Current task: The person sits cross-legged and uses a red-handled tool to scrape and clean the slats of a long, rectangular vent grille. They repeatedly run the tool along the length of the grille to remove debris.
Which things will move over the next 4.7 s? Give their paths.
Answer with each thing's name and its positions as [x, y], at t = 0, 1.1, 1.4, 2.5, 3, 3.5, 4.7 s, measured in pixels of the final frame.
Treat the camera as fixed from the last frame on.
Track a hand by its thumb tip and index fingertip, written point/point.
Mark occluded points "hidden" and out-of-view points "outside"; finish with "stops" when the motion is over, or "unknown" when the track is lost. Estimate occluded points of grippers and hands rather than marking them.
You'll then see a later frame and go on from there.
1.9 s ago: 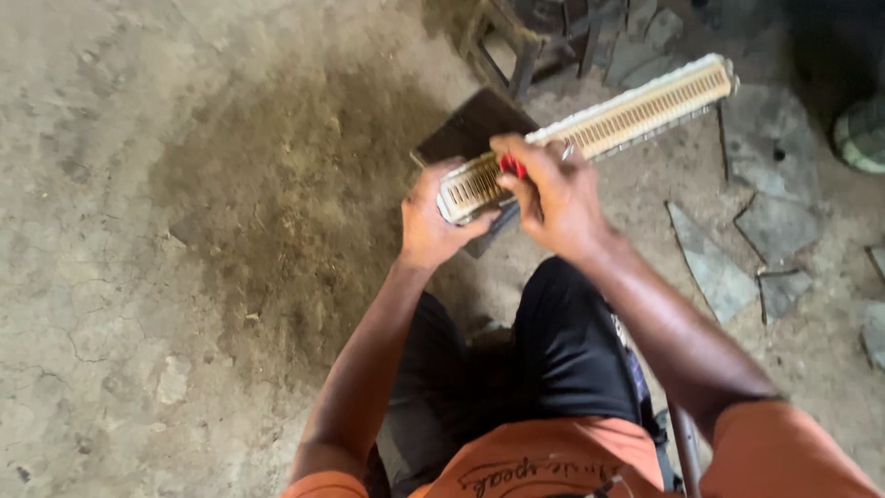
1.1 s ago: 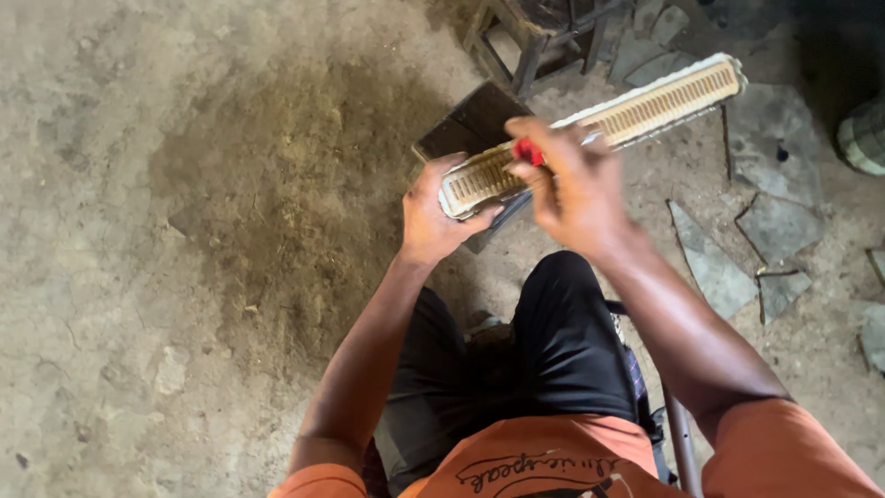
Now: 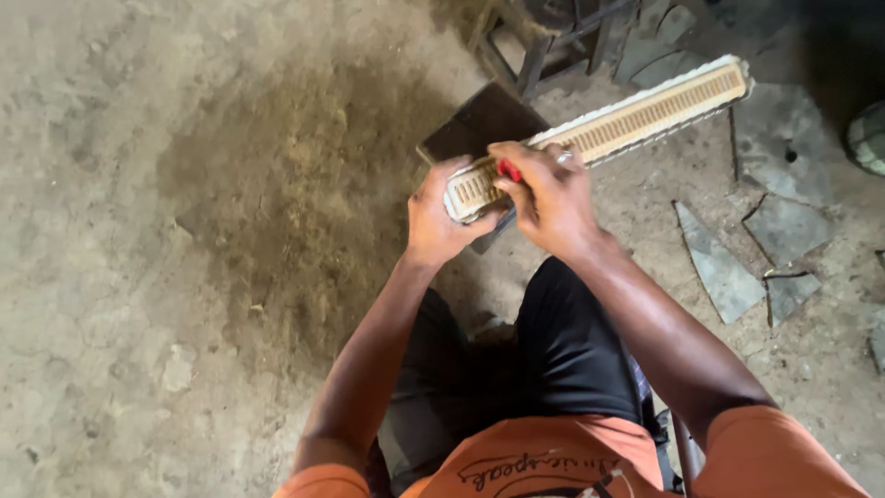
red-handled thin metal scraping tool: [509, 170] [504, 173] [555, 122] [559, 144] [532, 145] [672, 79] [562, 148]
right hand: [501, 177]/[500, 148] [499, 181]/[499, 152] [549, 137]/[563, 95] [542, 157]/[544, 123] [518, 156]/[523, 115] [792, 10]/outside [546, 138]/[555, 118]

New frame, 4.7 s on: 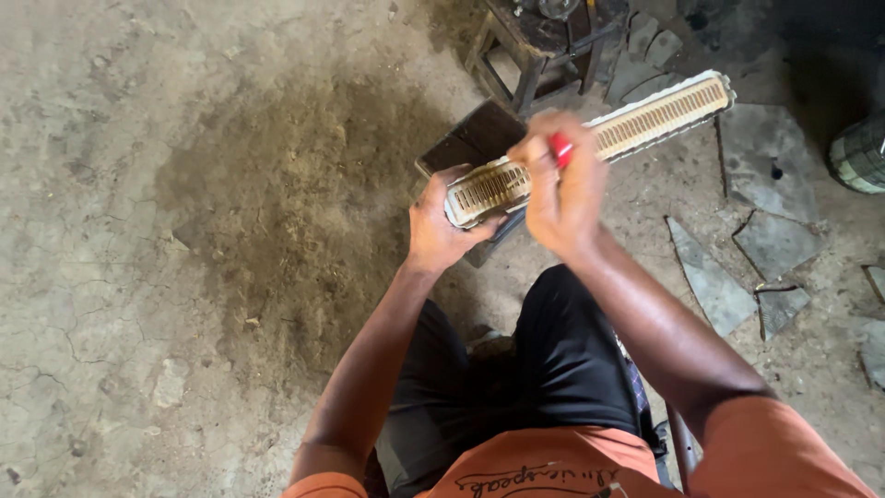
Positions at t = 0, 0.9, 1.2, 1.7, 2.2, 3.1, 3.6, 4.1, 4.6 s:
right hand: [542, 140]/[550, 121] [489, 154]/[477, 152] [526, 141]/[509, 135] [487, 152]/[474, 154] [548, 122]/[529, 125] [515, 122]/[503, 126] [493, 138]/[483, 136] [505, 131]/[493, 128] [481, 163]/[470, 161]

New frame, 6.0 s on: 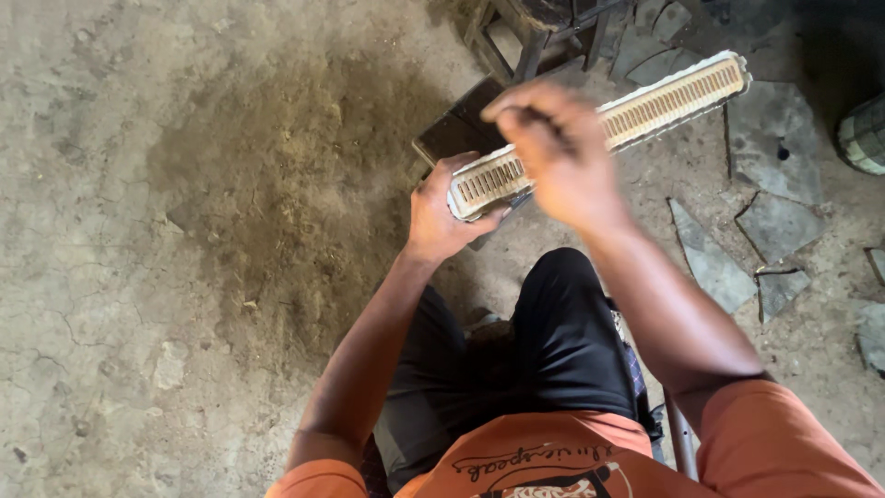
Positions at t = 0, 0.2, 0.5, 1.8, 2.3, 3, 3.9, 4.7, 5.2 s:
right hand: [514, 115]/[499, 117] [485, 142]/[475, 141] [515, 112]/[501, 109] [529, 104]/[510, 102] [489, 131]/[477, 131] [492, 139]/[481, 140] [485, 141]/[475, 141] [481, 143]/[471, 144] [659, 40]/[643, 39]

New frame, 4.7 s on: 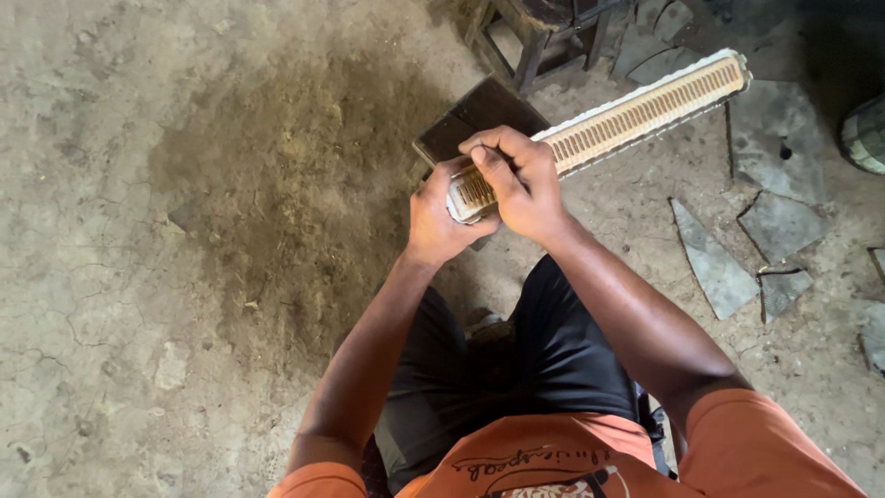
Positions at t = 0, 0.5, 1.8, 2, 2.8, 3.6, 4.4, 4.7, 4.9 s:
red-handled thin metal scraping tool: hidden [580, 134] [716, 77] [715, 80] [718, 85] [586, 114] hidden hidden hidden
left hand: [503, 208]/[471, 159] [504, 209]/[469, 159] [508, 210]/[474, 159] [508, 210]/[474, 160] [508, 210]/[473, 160] [507, 210]/[472, 159] [506, 203]/[478, 147] [505, 191]/[480, 137] [504, 188]/[478, 134]
right hand: [482, 146]/[472, 147] [659, 43]/[642, 41] outside outside [845, 1]/outside [692, 11]/[670, 0] [490, 124]/[479, 122] [483, 113]/[471, 111] [514, 80]/[499, 77]

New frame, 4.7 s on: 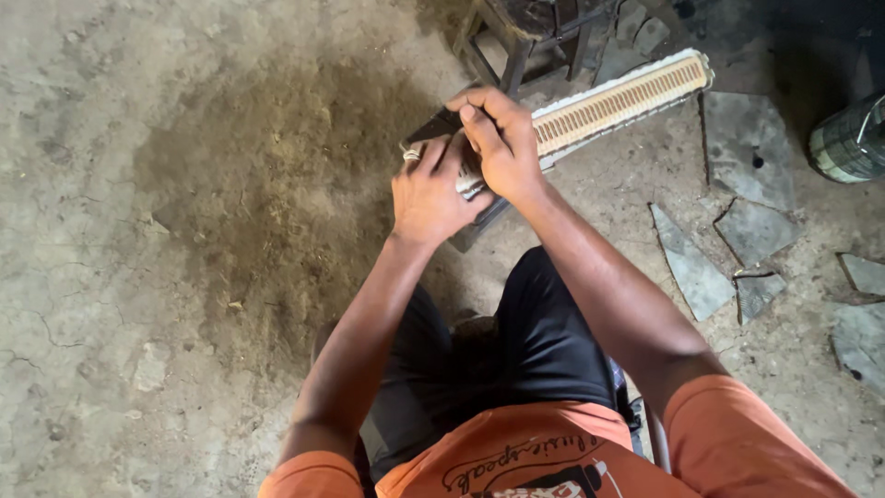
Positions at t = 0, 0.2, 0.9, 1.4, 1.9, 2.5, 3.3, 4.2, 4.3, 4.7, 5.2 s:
right hand: [466, 112]/[455, 110] [494, 76]/[480, 74] [462, 114]/[451, 112] [532, 33]/[512, 49] [508, 84]/[491, 84] [510, 68]/[494, 67] [535, 66]/[516, 67] [467, 118]/[455, 117] [473, 105]/[459, 104] [498, 81]/[483, 77] [501, 83]/[484, 83]

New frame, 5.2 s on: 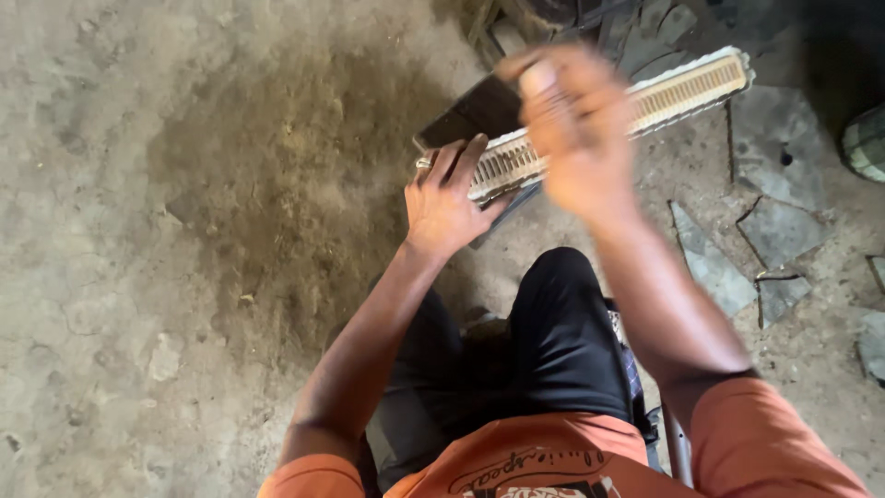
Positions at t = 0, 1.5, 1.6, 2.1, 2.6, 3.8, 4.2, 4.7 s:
right hand: [528, 79]/[509, 78] outside/[612, 42] outside/[625, 48] [565, 19]/[544, 44] [557, 59]/[537, 61] [498, 101]/[486, 105] [534, 75]/[514, 76] [481, 114]/[472, 114]

